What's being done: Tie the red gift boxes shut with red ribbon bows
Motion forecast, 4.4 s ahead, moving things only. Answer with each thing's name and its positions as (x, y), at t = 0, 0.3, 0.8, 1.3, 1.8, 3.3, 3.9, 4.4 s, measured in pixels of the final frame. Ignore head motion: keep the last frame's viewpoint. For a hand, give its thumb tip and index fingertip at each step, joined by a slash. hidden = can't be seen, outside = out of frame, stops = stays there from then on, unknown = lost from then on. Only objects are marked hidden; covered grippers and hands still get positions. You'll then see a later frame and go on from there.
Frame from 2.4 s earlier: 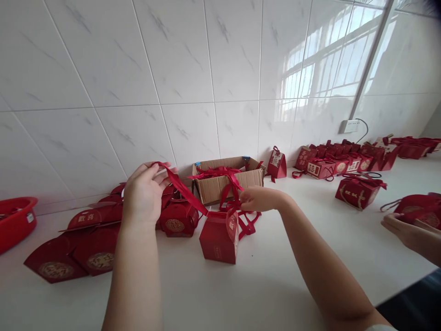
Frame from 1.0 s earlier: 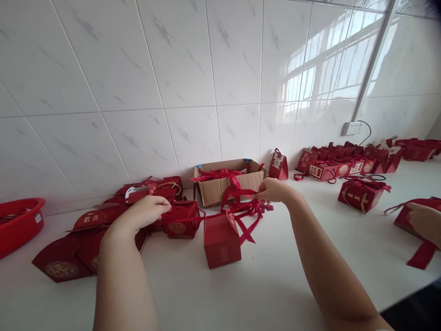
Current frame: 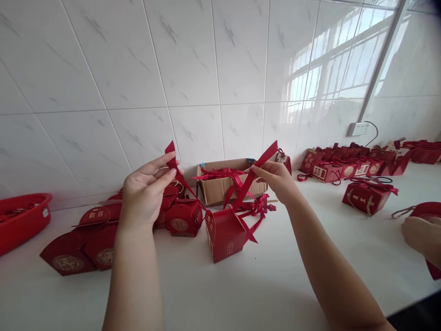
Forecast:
red gift box with double-happiness label: (226, 235) (221, 250) (229, 257) (239, 264) (240, 267) (237, 268) (239, 269) (240, 264)
red satin ribbon: (233, 206) (231, 216) (239, 222) (249, 229) (250, 232) (225, 189) (223, 189) (238, 220)
left hand: (180, 172)/(175, 155) (193, 171)/(182, 157) (199, 173)/(197, 164) (200, 172)/(199, 163) (214, 177)/(212, 159) (214, 188)/(218, 161) (215, 180)/(221, 175) (180, 207)/(183, 201)
right hand: (251, 167)/(248, 173) (249, 167)/(245, 167) (258, 163)/(253, 172) (264, 162)/(260, 172) (246, 171)/(243, 173) (240, 186)/(226, 189) (239, 190)/(223, 191) (296, 204)/(298, 214)

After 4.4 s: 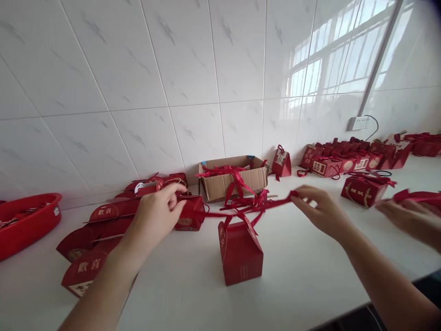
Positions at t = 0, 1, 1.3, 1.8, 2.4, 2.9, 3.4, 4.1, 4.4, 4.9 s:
red gift box with double-happiness label: (241, 252) (246, 268) (253, 285) (248, 300) (240, 293) (234, 284) (256, 259) (320, 174) stops
red satin ribbon: (238, 213) (241, 252) (248, 254) (239, 249) (237, 250) (236, 253) (259, 235) (321, 165) stops
red gift box with cord handle: (190, 213) (190, 213) (190, 213) (190, 213) (190, 213) (190, 213) (190, 213) (187, 215) (187, 215) (207, 221)
left hand: (184, 202)/(186, 197) (217, 295)/(218, 290) (224, 262)/(234, 268) (230, 255)/(241, 239) (229, 251)/(237, 260) (198, 246)/(201, 233) (193, 256)/(198, 244) (198, 230)/(169, 215) (198, 223)/(169, 211) (203, 238)/(191, 210)
right hand: (293, 197)/(295, 206) (269, 241)/(281, 258) (273, 239)/(279, 256) (242, 250)/(249, 258) (243, 263)/(243, 264) (263, 279)/(255, 251) (265, 272)/(275, 217) (302, 252)/(304, 238) (279, 223)/(273, 222) (256, 242)/(254, 233)

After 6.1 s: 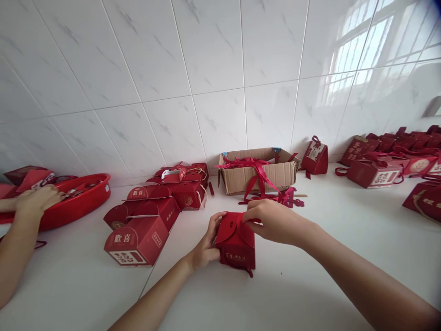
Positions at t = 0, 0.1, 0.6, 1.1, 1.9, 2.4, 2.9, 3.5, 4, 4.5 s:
red gift box with cord handle: (236, 241) (237, 242) (239, 245) (240, 249) (240, 252) (240, 251) (239, 260) stops
red satin ribbon: (245, 222) (243, 222) (245, 222) (245, 225) (263, 240) (259, 230) (233, 229) (228, 234) (232, 235) (241, 240)
left hand: (220, 257)/(225, 215) (220, 257)/(225, 215) (223, 262)/(228, 217) (225, 264)/(230, 219) (226, 265)/(232, 221) (235, 241)/(230, 222) (216, 230)/(219, 226) (214, 224)/(226, 230) (190, 206)/(193, 211) (217, 229)/(209, 229)
right hand: (253, 222)/(254, 233) (253, 223)/(254, 235) (249, 226)/(239, 227) (249, 231)/(236, 231) (260, 237)/(254, 243) (255, 220)/(244, 217) (231, 234)/(224, 237) (228, 245)/(217, 243) (262, 236)/(262, 226) (269, 254)/(273, 250)

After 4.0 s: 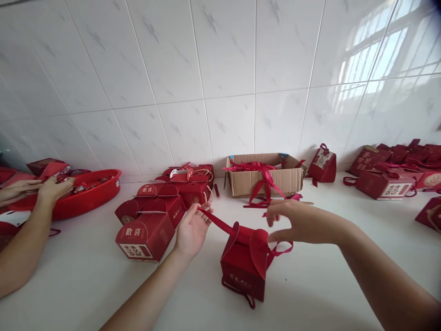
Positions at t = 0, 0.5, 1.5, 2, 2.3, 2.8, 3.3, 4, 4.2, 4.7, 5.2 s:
red gift box with cord handle: (245, 263) (244, 261) (250, 241) (245, 238) (245, 237) (245, 237) (245, 237) (244, 238) (242, 239) (241, 237) (237, 254)
red satin ribbon: (238, 235) (246, 241) (246, 225) (242, 222) (243, 221) (244, 220) (244, 217) (245, 214) (243, 209) (243, 214) (242, 224)
left hand: (198, 204)/(201, 209) (223, 228)/(216, 228) (217, 225)/(214, 226) (219, 224)/(216, 220) (218, 222)/(214, 213) (209, 215)/(220, 239) unknown
right hand: (269, 238)/(269, 229) (275, 256)/(279, 253) (268, 225)/(271, 233) (261, 226)/(264, 231) (265, 229)/(274, 238) (278, 232)/(276, 228) (275, 233)/(263, 204) (262, 180)/(260, 179) (261, 171)/(258, 174) (266, 157)/(268, 169) (267, 155)/(265, 163)

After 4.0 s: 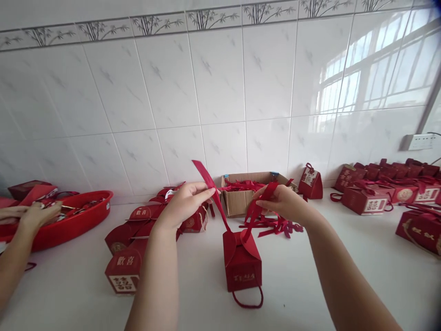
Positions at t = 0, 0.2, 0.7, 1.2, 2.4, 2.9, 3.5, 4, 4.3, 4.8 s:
red gift box with cord handle: (243, 261) (241, 262) (240, 260) (237, 277) (238, 289) (239, 291) (242, 291) (243, 296) (246, 293) (252, 295)
red satin ribbon: (243, 236) (240, 232) (241, 237) (240, 247) (243, 261) (243, 198) (237, 208) (237, 208) (242, 258) (248, 272)
left hand: (218, 189)/(221, 195) (213, 186)/(215, 192) (211, 181)/(211, 184) (209, 181)/(210, 184) (219, 184)/(224, 194) (243, 200)/(237, 215) (237, 199)/(235, 210) (233, 220)/(237, 209) unknown
right hand: (257, 203)/(255, 201) (255, 195)/(253, 197) (259, 183)/(261, 193) (259, 182)/(258, 189) (256, 186)/(255, 186) (247, 198)/(240, 203) (253, 206)/(239, 212) (251, 208)/(240, 208) (312, 247)/(302, 251) (284, 271)/(277, 254)

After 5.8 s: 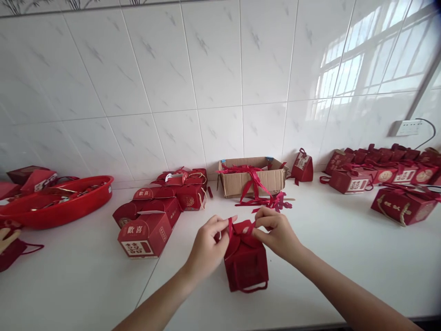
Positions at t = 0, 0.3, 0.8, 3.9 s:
left hand: (234, 230)/(241, 226) (234, 242)/(247, 226) (229, 230)/(232, 234) unknown
right hand: (247, 228)/(253, 237) (244, 239)/(247, 242) (249, 247)/(254, 248) (330, 253)/(335, 246)

